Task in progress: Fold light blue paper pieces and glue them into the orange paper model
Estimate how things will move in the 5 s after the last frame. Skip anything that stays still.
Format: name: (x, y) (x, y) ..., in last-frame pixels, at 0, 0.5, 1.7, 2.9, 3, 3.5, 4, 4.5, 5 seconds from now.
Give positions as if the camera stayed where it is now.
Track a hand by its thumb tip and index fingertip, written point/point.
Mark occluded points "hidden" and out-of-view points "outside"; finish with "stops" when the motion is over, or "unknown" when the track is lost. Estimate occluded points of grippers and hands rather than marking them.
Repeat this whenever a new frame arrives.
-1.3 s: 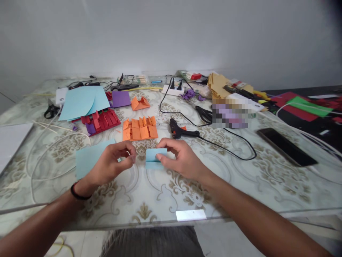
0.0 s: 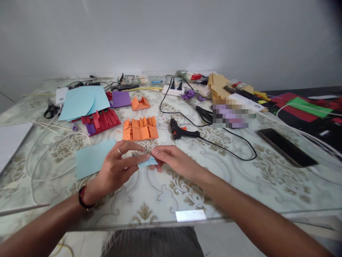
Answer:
small folded light blue paper: (148, 161) (148, 153) (149, 162) (148, 164) (149, 166) (147, 162) (142, 155) (148, 164) (148, 164)
left hand: (139, 159)/(151, 158) (136, 152)/(138, 130) (147, 165)/(149, 162) (144, 165)/(144, 164) (141, 163)/(141, 163) (147, 165)/(147, 164) (145, 158)/(144, 157) (147, 166)/(150, 166) (146, 167)/(150, 168)
right hand: (150, 151)/(153, 163) (152, 153)/(153, 142) (151, 166)/(151, 165) (152, 165)/(152, 165) (155, 163)/(155, 163) (151, 165)/(151, 164) (149, 158)/(152, 159) (150, 165)/(151, 166) (151, 166)/(152, 167)

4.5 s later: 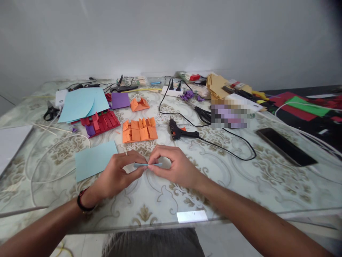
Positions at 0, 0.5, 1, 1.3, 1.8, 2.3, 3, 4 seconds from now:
left hand: (146, 167)/(149, 167) (145, 168)/(149, 169) (143, 165)/(146, 167) (144, 165)/(148, 165) (142, 170)/(146, 170) (138, 164)/(141, 160) (143, 160)/(142, 150) (138, 155)/(145, 144)
right hand: (150, 166)/(151, 167) (151, 167)/(152, 168) (153, 164)/(155, 165) (151, 164)/(152, 166) (150, 171)/(151, 172) (154, 163)/(155, 164) (149, 160)/(145, 148) (156, 158)/(153, 163)

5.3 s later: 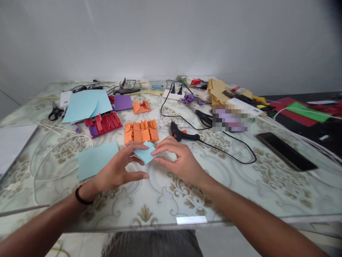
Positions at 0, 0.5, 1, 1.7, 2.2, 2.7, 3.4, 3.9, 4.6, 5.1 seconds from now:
small folded light blue paper: (146, 152) (146, 155) (149, 158) (149, 162) (150, 165) (151, 164) (149, 160) stops
left hand: (148, 174)/(149, 149) (142, 157)/(141, 150) (145, 158)/(143, 153) (145, 160)/(147, 161) (142, 162)/(150, 158) (141, 163)/(151, 159) (141, 156)/(145, 153) (141, 162)/(151, 162) (145, 166)/(146, 156) (145, 163)/(147, 167)
right hand: (153, 159)/(152, 157) (152, 159)/(151, 147) (151, 161)/(152, 161) (152, 162)/(149, 157) (155, 163)/(152, 160) (156, 160)/(152, 156) (155, 155)/(150, 153) (158, 157)/(155, 160) (150, 160)/(152, 155) (152, 159)/(153, 154)

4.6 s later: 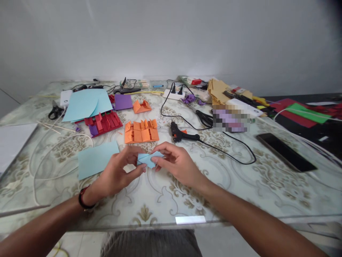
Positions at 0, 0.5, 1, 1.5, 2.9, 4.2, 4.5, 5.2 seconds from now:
small folded light blue paper: (150, 159) (150, 159) (149, 162) (149, 162) (153, 159) (148, 166) (148, 166) (148, 159)
left hand: (145, 166)/(146, 156) (144, 163)/(146, 167) (141, 160)/(144, 170) (141, 159)/(145, 169) (145, 168)/(153, 157) (146, 169)/(151, 165) (148, 169)/(151, 166) (146, 162)/(146, 157)
right hand: (150, 159)/(152, 154) (152, 159)/(153, 153) (152, 164)/(149, 159) (151, 163)/(149, 160) (154, 161)/(155, 162) (152, 166)/(152, 166) (151, 168)/(151, 166) (155, 154)/(157, 155)

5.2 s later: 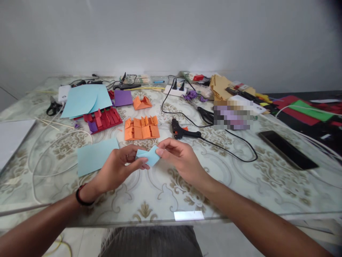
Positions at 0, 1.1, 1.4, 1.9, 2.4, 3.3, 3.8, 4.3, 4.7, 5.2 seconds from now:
small folded light blue paper: (149, 156) (146, 160) (146, 161) (147, 172) (147, 168) (148, 167) (152, 165) (152, 167) (155, 163) (149, 165)
left hand: (146, 159)/(146, 154) (144, 154)/(133, 168) (144, 154)/(141, 169) (149, 166)/(143, 177) (147, 164)/(143, 172) (147, 165)/(147, 167) (147, 166)/(147, 166) (142, 170)/(143, 169) (144, 158)/(143, 161) (147, 164)/(147, 167)
right hand: (155, 152)/(158, 152) (149, 158)/(149, 160) (149, 159)/(149, 160) (149, 168)/(150, 170) (148, 166)/(150, 164) (155, 168)/(156, 164) (152, 166)/(151, 166) (154, 170)/(153, 170) (157, 162)/(158, 163) (152, 165)/(153, 164)

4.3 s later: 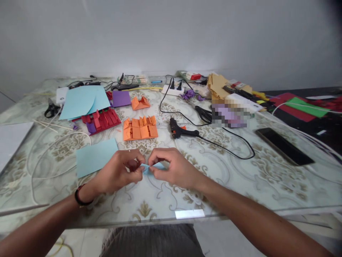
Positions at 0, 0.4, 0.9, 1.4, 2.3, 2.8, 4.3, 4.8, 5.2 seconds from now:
small folded light blue paper: (151, 167) (154, 163) (148, 165) (146, 165) (144, 151) (146, 151) (146, 162) (147, 164) (147, 161)
left hand: (141, 170)/(142, 169) (142, 158)/(142, 161) (146, 164)/(146, 167) (145, 165)/(146, 168) (137, 158)/(148, 153) (138, 158)/(147, 152) (145, 159)/(147, 158) (147, 161)/(144, 158) (143, 156)/(140, 162)
right hand: (152, 169)/(151, 170) (155, 162)/(156, 162) (151, 165)/(151, 164) (152, 164)/(152, 165) (157, 145)/(150, 152) (152, 156)/(149, 148) (150, 156)/(146, 149) (150, 159)/(147, 149) (155, 156)/(148, 153)

